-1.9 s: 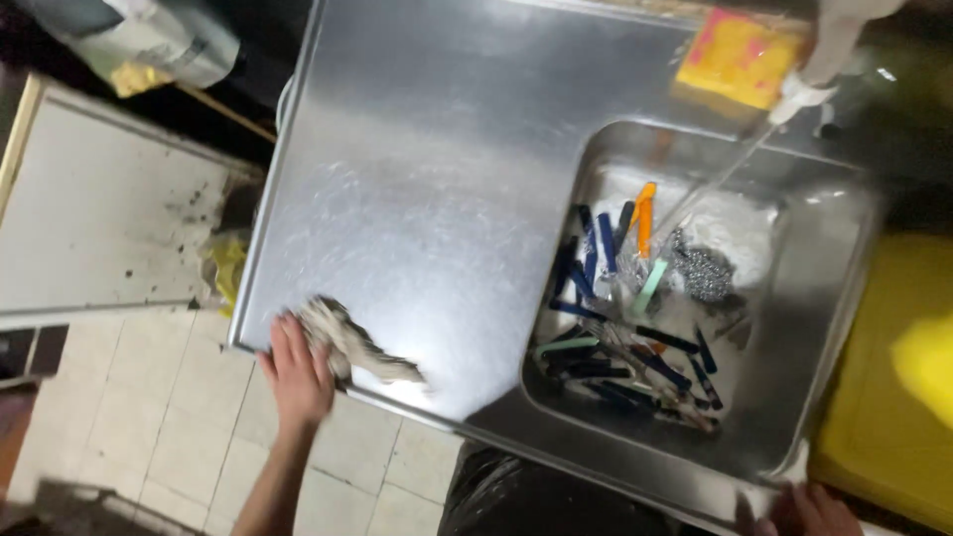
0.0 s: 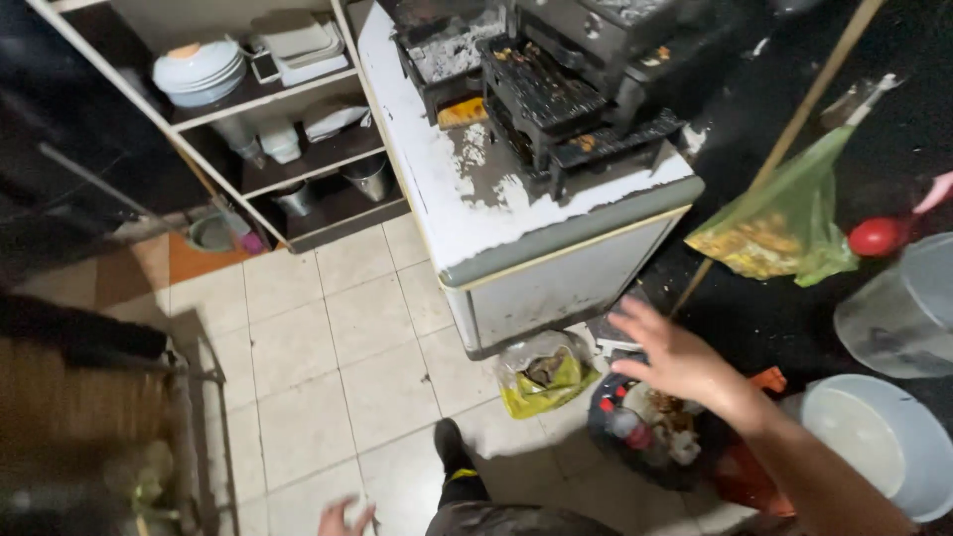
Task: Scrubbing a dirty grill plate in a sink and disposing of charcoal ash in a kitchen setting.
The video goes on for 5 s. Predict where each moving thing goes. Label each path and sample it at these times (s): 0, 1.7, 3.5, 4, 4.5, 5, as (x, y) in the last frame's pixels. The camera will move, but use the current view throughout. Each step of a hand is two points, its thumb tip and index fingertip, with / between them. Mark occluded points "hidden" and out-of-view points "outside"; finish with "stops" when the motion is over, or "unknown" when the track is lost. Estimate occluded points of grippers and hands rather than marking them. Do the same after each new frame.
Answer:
metal brazier box with charcoal ash: (618, 30) outside (628, 49) hidden hidden hidden
black ridged grill plate: (543, 83) (543, 83) (650, 272) (570, 470) (640, 435) (721, 419)
left hand: (381, 506)/(362, 494) outside (580, 179)/(605, 182) (615, 409)/(609, 398) outside outside
right hand: (618, 366)/(615, 317) outside (745, 412)/(755, 453) outside (604, 451)/(589, 450) (781, 508)/(760, 488)

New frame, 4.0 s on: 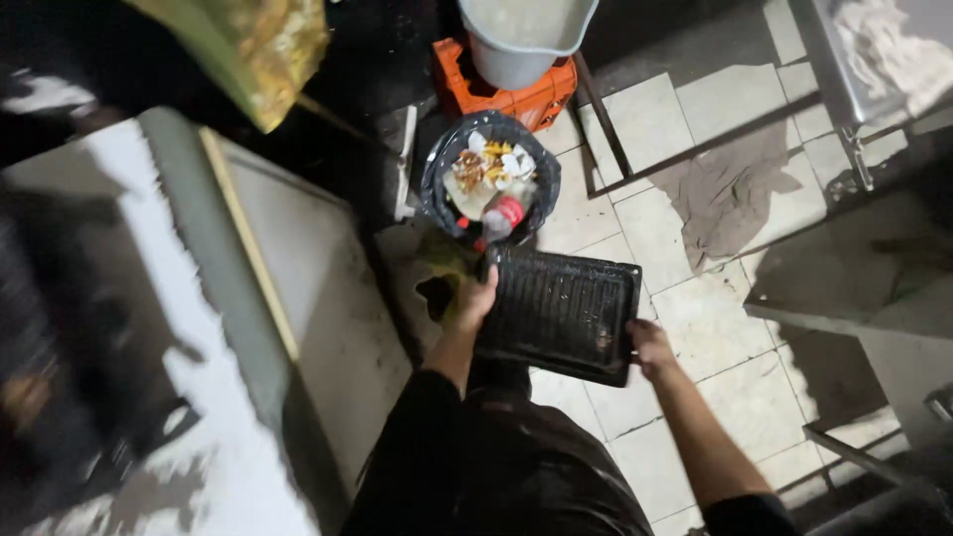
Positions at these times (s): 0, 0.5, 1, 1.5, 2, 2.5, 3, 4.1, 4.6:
black ridged grill plate: (558, 314) (509, 217) (520, 159) (503, 198) (513, 206) (513, 204) (510, 200) (506, 197) (512, 206)
metal scraper with wooden handle: hidden hidden hidden (580, 208) hidden hidden hidden (514, 235) (503, 237)
left hand: (497, 262)/(480, 258) outside outside (483, 252)/(468, 250) (487, 256)/(504, 258) (481, 254)/(505, 257) (477, 253)/(502, 251) (471, 244)/(492, 245) (474, 258)/(499, 252)
right hand: (627, 319)/(625, 318) (525, 257)/(525, 274) (616, 124)/(592, 135) (587, 212)/(580, 200) (522, 224)/(517, 224) (508, 212)/(509, 207) (494, 209)/(481, 199) (521, 244)/(514, 235) (502, 224)/(494, 217)

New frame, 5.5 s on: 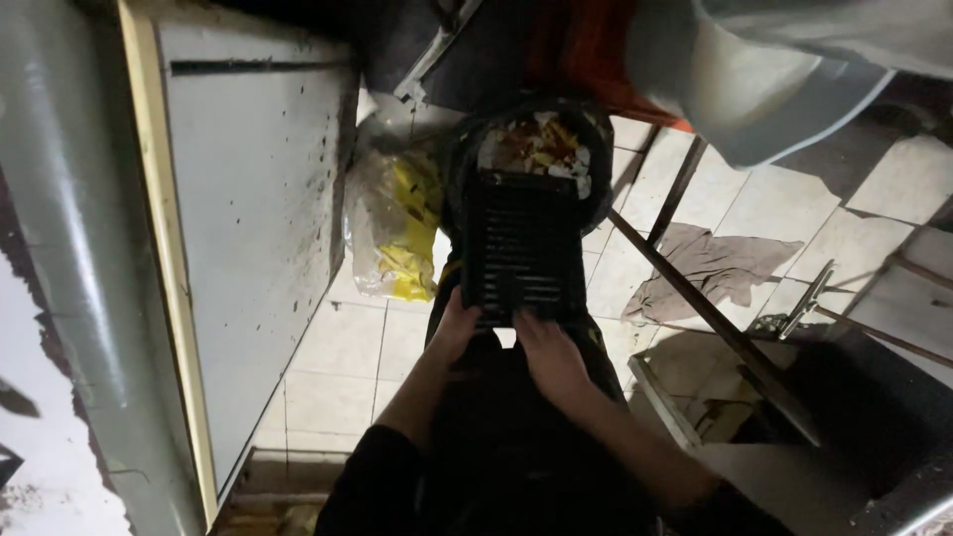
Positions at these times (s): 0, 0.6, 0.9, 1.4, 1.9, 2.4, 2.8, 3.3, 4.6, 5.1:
black ridged grill plate: (521, 250) (515, 255) (517, 253) (515, 261) (508, 255) (504, 259) (506, 306) outside hidden hidden
metal scraper with wooden handle: (515, 302) hidden hidden hidden hidden hidden (616, 305) (664, 379) outside outside
left hand: (480, 312)/(474, 283) (471, 312)/(465, 281) (471, 308)/(461, 269) (470, 315)/(447, 277) (464, 310)/(438, 278) (459, 310)/(452, 277) (422, 368)/(418, 312) outside outside/(374, 525) outside
right hand: (531, 337)/(516, 304) (554, 256)/(552, 252) (559, 319)/(557, 292) (549, 273)/(547, 263) (501, 264)/(496, 237) (546, 255)/(545, 228) (630, 330)/(626, 314) (671, 397)/(666, 379) outside unknown

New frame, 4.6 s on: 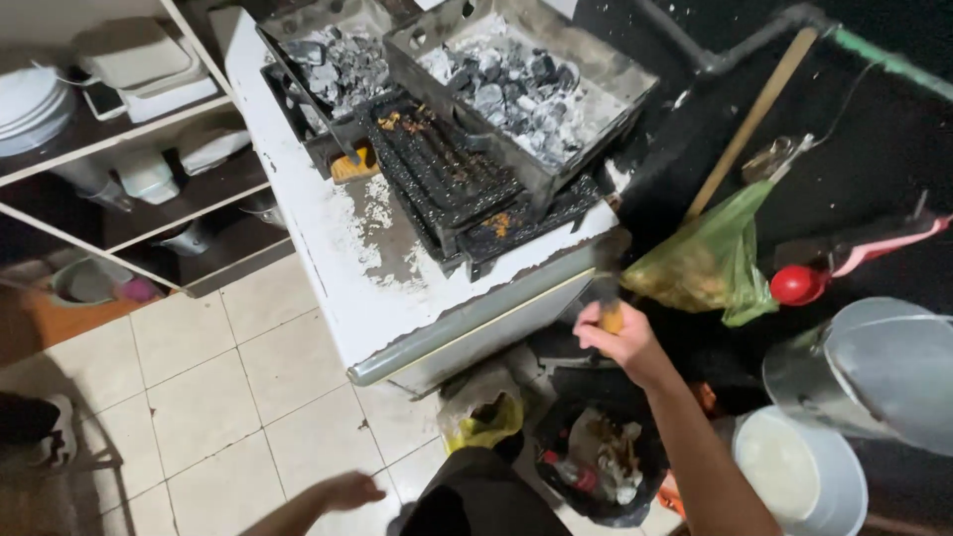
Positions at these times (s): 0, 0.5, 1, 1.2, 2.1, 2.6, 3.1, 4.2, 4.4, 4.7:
metal brazier box with charcoal ash: (515, 92) (515, 92) (515, 92) (560, 77) outside outside outside (463, 110) hidden hidden
black ridged grill plate with food scraps: (444, 164) (444, 164) (444, 164) (444, 164) (444, 164) (444, 164) (444, 164) (484, 346) (399, 513) outside
metal scraper with wooden handle: (608, 302) (557, 319) (507, 335) (477, 150) outside outside (447, 122) (236, 487) outside outside
left hand: (386, 494)/(374, 498) (231, 258)/(225, 267) outside outside outside outside outside (635, 156)/(597, 194) (550, 485)/(517, 464) outside

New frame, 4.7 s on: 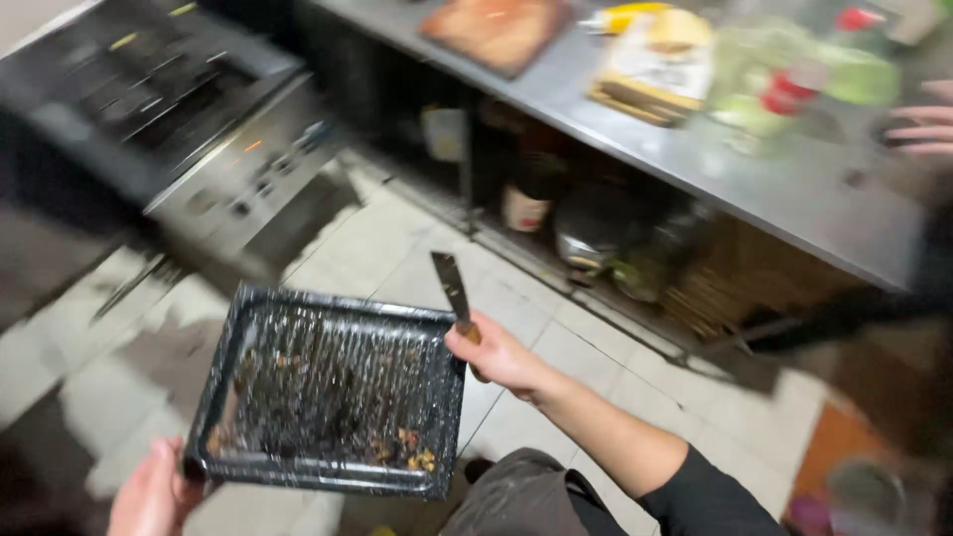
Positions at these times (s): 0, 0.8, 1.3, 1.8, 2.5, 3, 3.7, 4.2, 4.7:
black ridged grill plate with food scraps: (331, 392) (252, 453) outside outside outside outside outside outside outside
metal scraper with wooden handle: (459, 305) (197, 345) (155, 533) outside hidden hidden hidden hidden hidden
left hand: (160, 450)/(198, 450) outside outside outside outside outside outside outside outside
right hand: (444, 335)/(443, 330) (207, 377)/(212, 375) (179, 530)/(187, 516) outside outside outside outside outside outside

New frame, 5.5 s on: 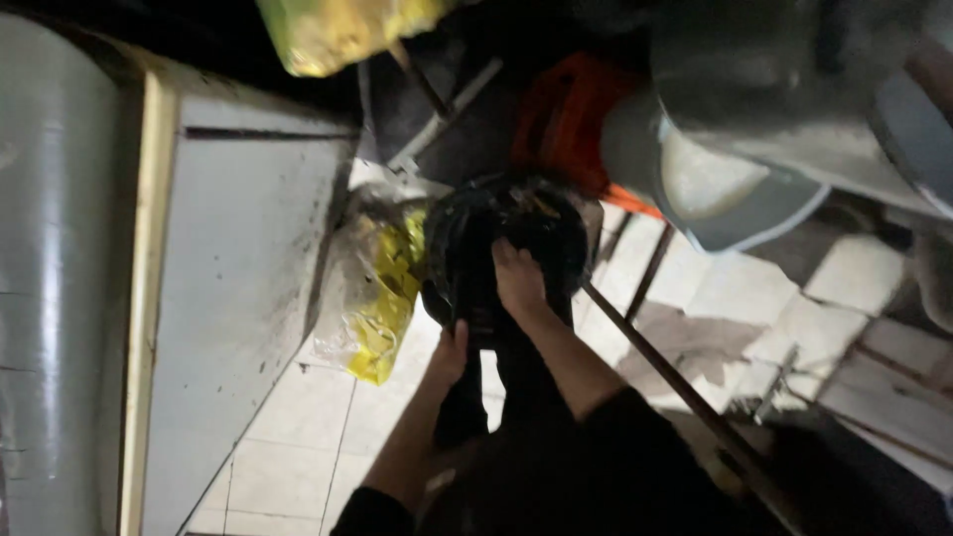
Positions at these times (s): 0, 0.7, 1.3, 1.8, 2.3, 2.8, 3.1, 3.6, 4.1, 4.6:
black ridged grill plate with food scraps: (509, 283) (517, 284) (521, 287) (520, 291) (508, 321) (511, 420) (782, 431) (778, 212) (763, 230) (763, 230)
metal scraper with wooden handle: hidden hidden hidden hidden hidden (629, 398) (613, 461) (606, 483) (594, 520) outside
left hand: (463, 325)/(455, 319) (454, 309)/(469, 313) (452, 308)/(482, 317) (480, 339)/(473, 331) (477, 368)/(471, 348) (404, 468)/(400, 437) (593, 441)/(590, 375) (613, 259)/(600, 238) (582, 485)/(581, 460) outside
right hand: (505, 274)/(501, 257) (517, 355)/(508, 339) (526, 375)/(505, 355) (566, 350)/(563, 334) (524, 304)/(524, 281) (646, 425)/(633, 409) (627, 495)/(618, 477) unknown

